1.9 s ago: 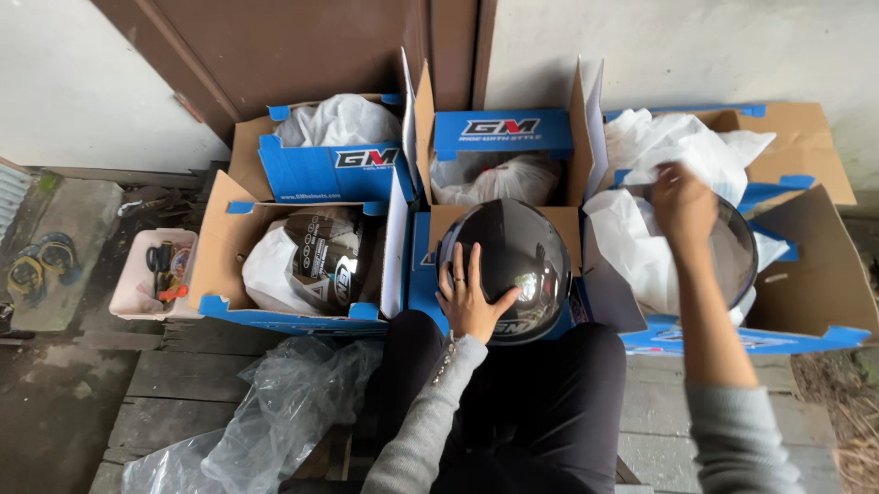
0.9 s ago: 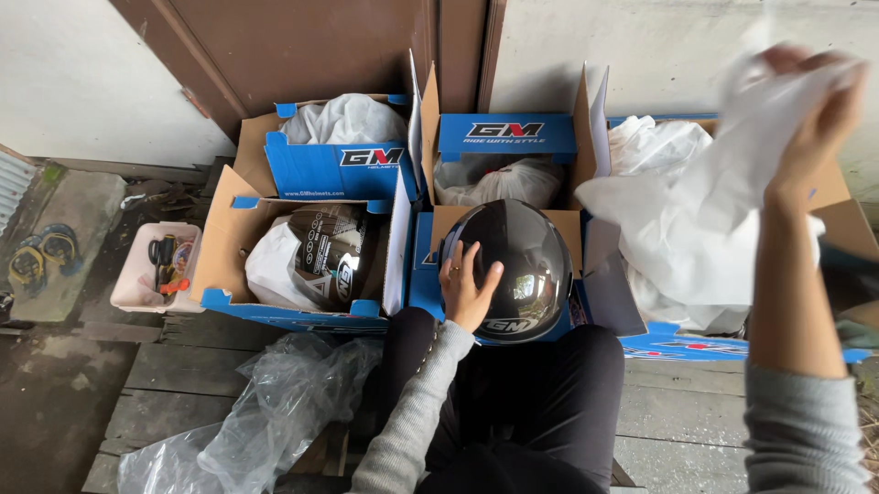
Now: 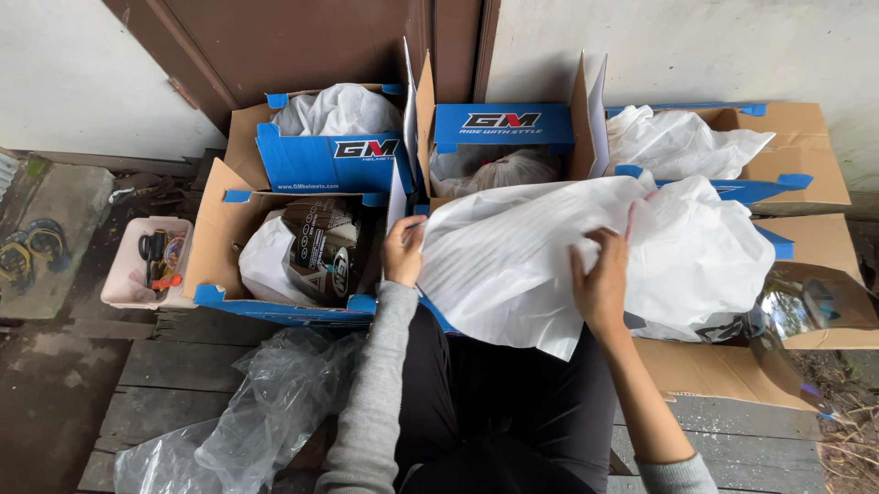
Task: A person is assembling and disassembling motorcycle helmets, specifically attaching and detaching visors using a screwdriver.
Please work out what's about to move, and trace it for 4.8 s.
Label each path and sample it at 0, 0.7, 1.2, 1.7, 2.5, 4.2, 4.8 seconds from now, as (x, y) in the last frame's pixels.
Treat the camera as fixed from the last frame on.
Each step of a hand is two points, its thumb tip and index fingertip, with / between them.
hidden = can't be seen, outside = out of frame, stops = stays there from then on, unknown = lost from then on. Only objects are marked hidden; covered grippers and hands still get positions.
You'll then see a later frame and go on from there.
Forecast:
white foam wrapping sheet: (515, 261) (481, 245) (486, 250) (502, 253) (500, 259) (527, 254) (616, 316)
white drawstring helmet bag with black logo: (694, 254) (694, 254) (694, 254) (694, 254) (694, 254) (819, 96) (519, 222)
left hand: (426, 223)/(428, 212) (495, 259)/(484, 228) (507, 257)/(492, 218) (446, 228)/(436, 211) (433, 239)/(415, 246) (570, 307)/(552, 236) (482, 233)/(504, 240)
right hand: (564, 258)/(582, 241) (547, 280)/(566, 259) (539, 340)/(534, 313) (519, 362)/(513, 348) (529, 225)/(540, 209) outside/(826, 26) (552, 323)/(548, 290)

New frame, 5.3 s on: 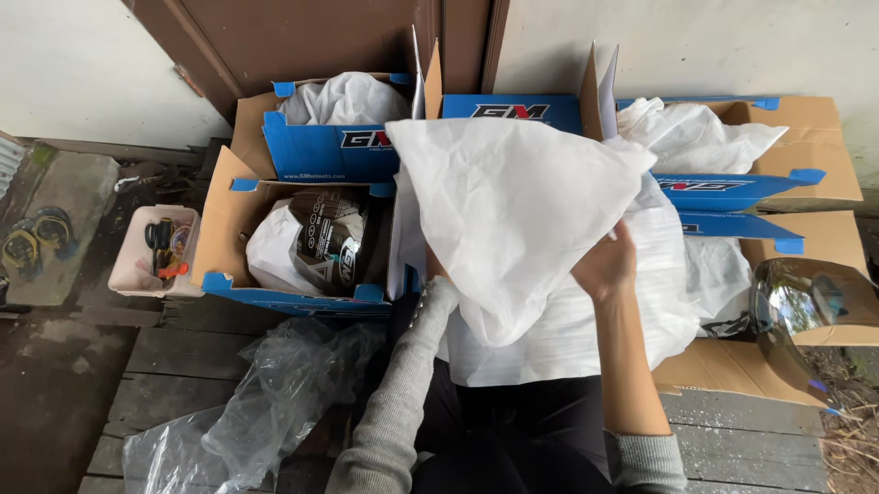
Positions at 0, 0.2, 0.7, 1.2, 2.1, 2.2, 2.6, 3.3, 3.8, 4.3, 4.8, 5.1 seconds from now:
white foam wrapping sheet: (577, 329) (631, 283) (537, 342) (537, 353) (523, 349) (512, 348) (516, 356) (591, 320) (591, 320) (591, 320) (581, 320) (593, 285)
white drawstring helmet bag with black logo: (515, 213) (508, 222) (521, 222) (518, 236) (517, 233) (512, 235) (517, 241) (506, 241) (517, 247) (510, 248) stops
left hand: (482, 227)/(488, 240) (477, 240)/(494, 253) (432, 240)/(439, 226) (442, 247)/(427, 258) (442, 304)/(435, 276) (441, 309)/(438, 279) (451, 304)/(438, 283) (426, 229)/(417, 204) (526, 267)/(524, 227) (525, 265)/(523, 225) (468, 213)/(446, 217) (467, 215)/(446, 224)
right hand: (618, 218)/(578, 206) (559, 228)/(530, 227) (600, 224)/(604, 211) (590, 278)/(586, 271) (567, 311)/(583, 299) (557, 310)/(571, 296) (568, 337)/(562, 300) (588, 217)/(588, 198) (550, 162)/(552, 155) (529, 171)/(540, 173) (566, 212)/(568, 224) (563, 215)/(566, 234)

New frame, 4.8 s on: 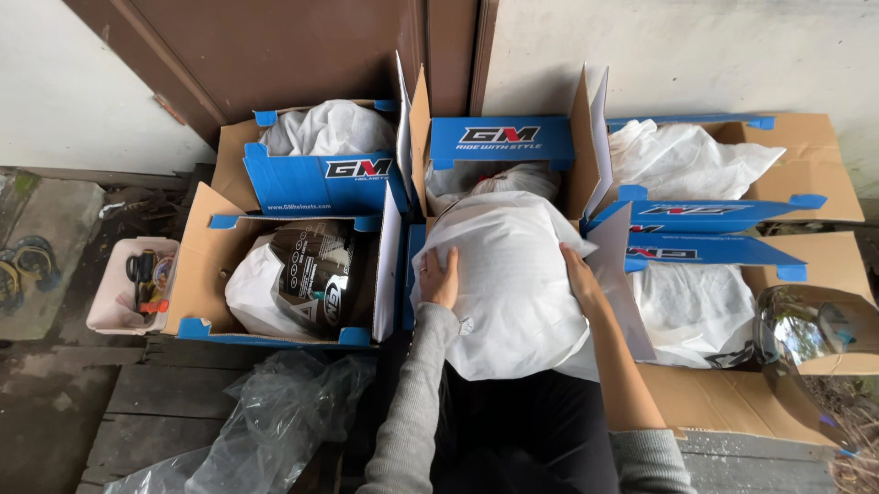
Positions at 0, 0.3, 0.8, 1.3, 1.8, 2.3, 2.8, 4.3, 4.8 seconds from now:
glossy black helmet: (505, 285) (504, 287) (521, 251) (498, 306) (497, 313) (499, 321) (503, 316) (517, 302) (509, 297)
white foam wrapping sheet: (580, 360) (591, 329) (616, 260) (592, 260) (568, 266) (596, 305) (600, 319) (587, 371) (587, 371)
white drawstring helmet bag with black logo: (505, 285) (504, 292) (523, 316) (505, 390) (510, 391) (511, 394) (519, 385) (493, 358) (497, 364)
left hand: (458, 247)/(436, 248) (457, 250)/(437, 256) (379, 244)/(397, 238) (415, 272)/(425, 261) (480, 255)/(474, 237) (476, 251)/(475, 246) (455, 261)/(466, 249) (478, 318)/(495, 296) (459, 359)/(470, 327)
right hand: (561, 244)/(563, 253) (558, 249)/(562, 264) (618, 257)/(617, 246) (567, 290)/(565, 286) (577, 255)/(596, 230) (502, 251)/(503, 241) (509, 275)/(508, 267) (458, 372)/(477, 351) (461, 358)/(464, 348)

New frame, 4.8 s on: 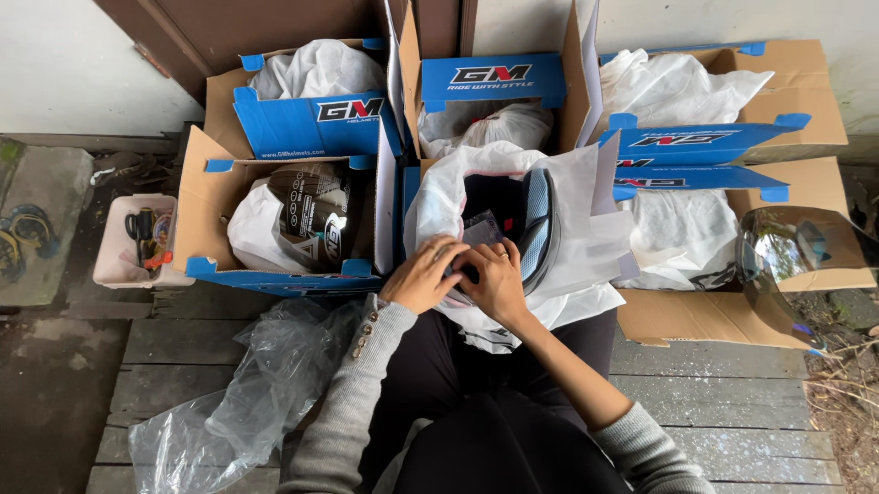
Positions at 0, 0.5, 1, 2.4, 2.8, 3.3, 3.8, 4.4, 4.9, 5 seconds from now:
glossy black helmet: (505, 224) (497, 224) (504, 199) hidden (493, 202) hidden hidden hidden hidden hidden
white drawstring helmet bag with black logo: (494, 288) (496, 289) (499, 264) (513, 246) (512, 251) (508, 246) (511, 250) (507, 242) (517, 242) (518, 242)
left hand: (458, 285)/(468, 253) (421, 221)/(428, 216) (484, 253)/(488, 236) (513, 201)/(500, 144) (473, 195)/(472, 204) (468, 192)/(470, 199) (486, 200)/(487, 198) (530, 223)/(545, 209) (501, 192)/(500, 175) (495, 199)/(496, 166)
right hand: (460, 286)/(463, 276) (468, 278)/(468, 289) (497, 263)/(509, 237) (491, 180)/(489, 168) (537, 173)/(533, 157) (580, 143)/(563, 162) (490, 210)/(495, 209) (516, 183)/(522, 209) (520, 198)/(524, 192) (519, 211)/(523, 206)

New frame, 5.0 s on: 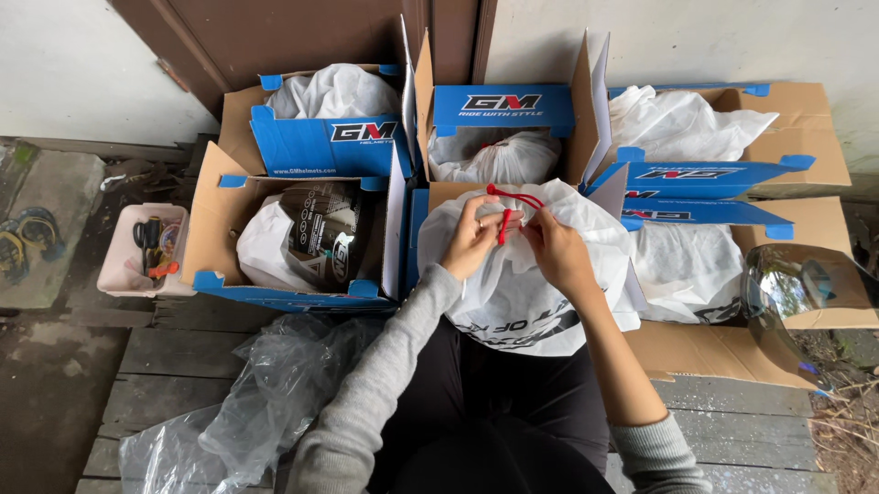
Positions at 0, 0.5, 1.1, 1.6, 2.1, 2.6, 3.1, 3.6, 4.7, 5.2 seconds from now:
white drawstring helmet bag with black logo: (526, 272) (526, 270) (523, 270) (527, 260) (500, 243) (591, 203) (768, 217) (748, 202) (748, 201) (743, 208)
helmet in white bag with red cord: (494, 156) (494, 156) (494, 156) (494, 156) (494, 156) (494, 156) (494, 156) (494, 156) (494, 156) (515, 207)
left hand: (504, 229)/(506, 197) (495, 215)/(507, 192) (457, 311)/(478, 256) (475, 302)/(466, 219) (458, 288)/(479, 294) (530, 257)/(513, 253) (778, 274)/(748, 184) (723, 251)/(703, 185) (664, 266)/(672, 206) (521, 231)/(509, 200)
right hand: (527, 240)/(531, 235) (533, 234)/(527, 228) (498, 286)/(499, 273) (499, 351)/(500, 288) (532, 244)/(541, 249) (695, 256)/(652, 240) (803, 305)/(748, 254) (753, 234)/(814, 215) (679, 210)/(728, 179) (531, 230)/(525, 195)

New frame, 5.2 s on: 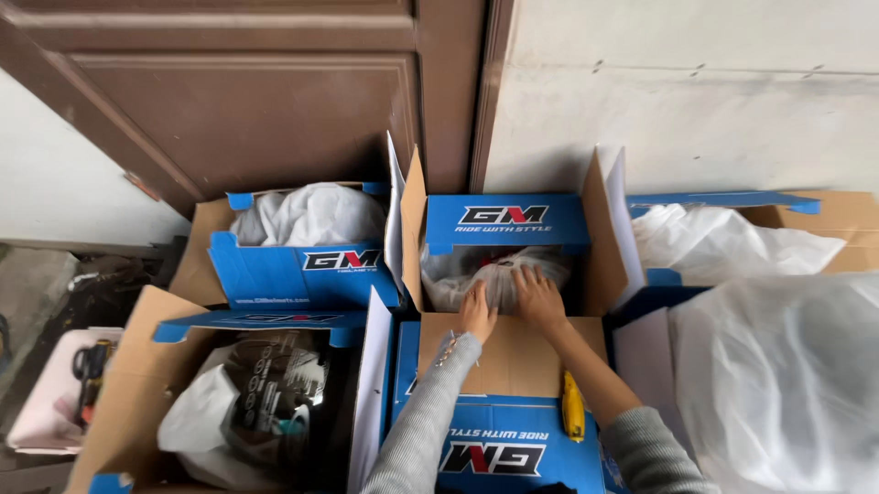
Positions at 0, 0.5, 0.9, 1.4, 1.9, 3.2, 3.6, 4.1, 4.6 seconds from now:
helmet in white bag with red cord: (494, 279) (500, 252) (491, 227) (481, 235) (474, 317) (456, 373) (461, 376) (460, 358) (461, 362)
left hand: (503, 300)/(489, 269) (508, 283)/(506, 245) (506, 279)/(502, 244) (476, 309)/(486, 271) (445, 402)/(464, 368) (470, 410)/(462, 397) (464, 423)/(454, 413) (450, 369)/(441, 345) (414, 338)/(412, 327)
right hand: (514, 298)/(505, 263) (521, 276)/(503, 257) (516, 286)/(507, 258) (496, 315)/(487, 281) (465, 411)/(465, 373) (526, 330)/(517, 327) (631, 267)/(618, 263) (465, 393)/(471, 361) (533, 352)/(539, 333)

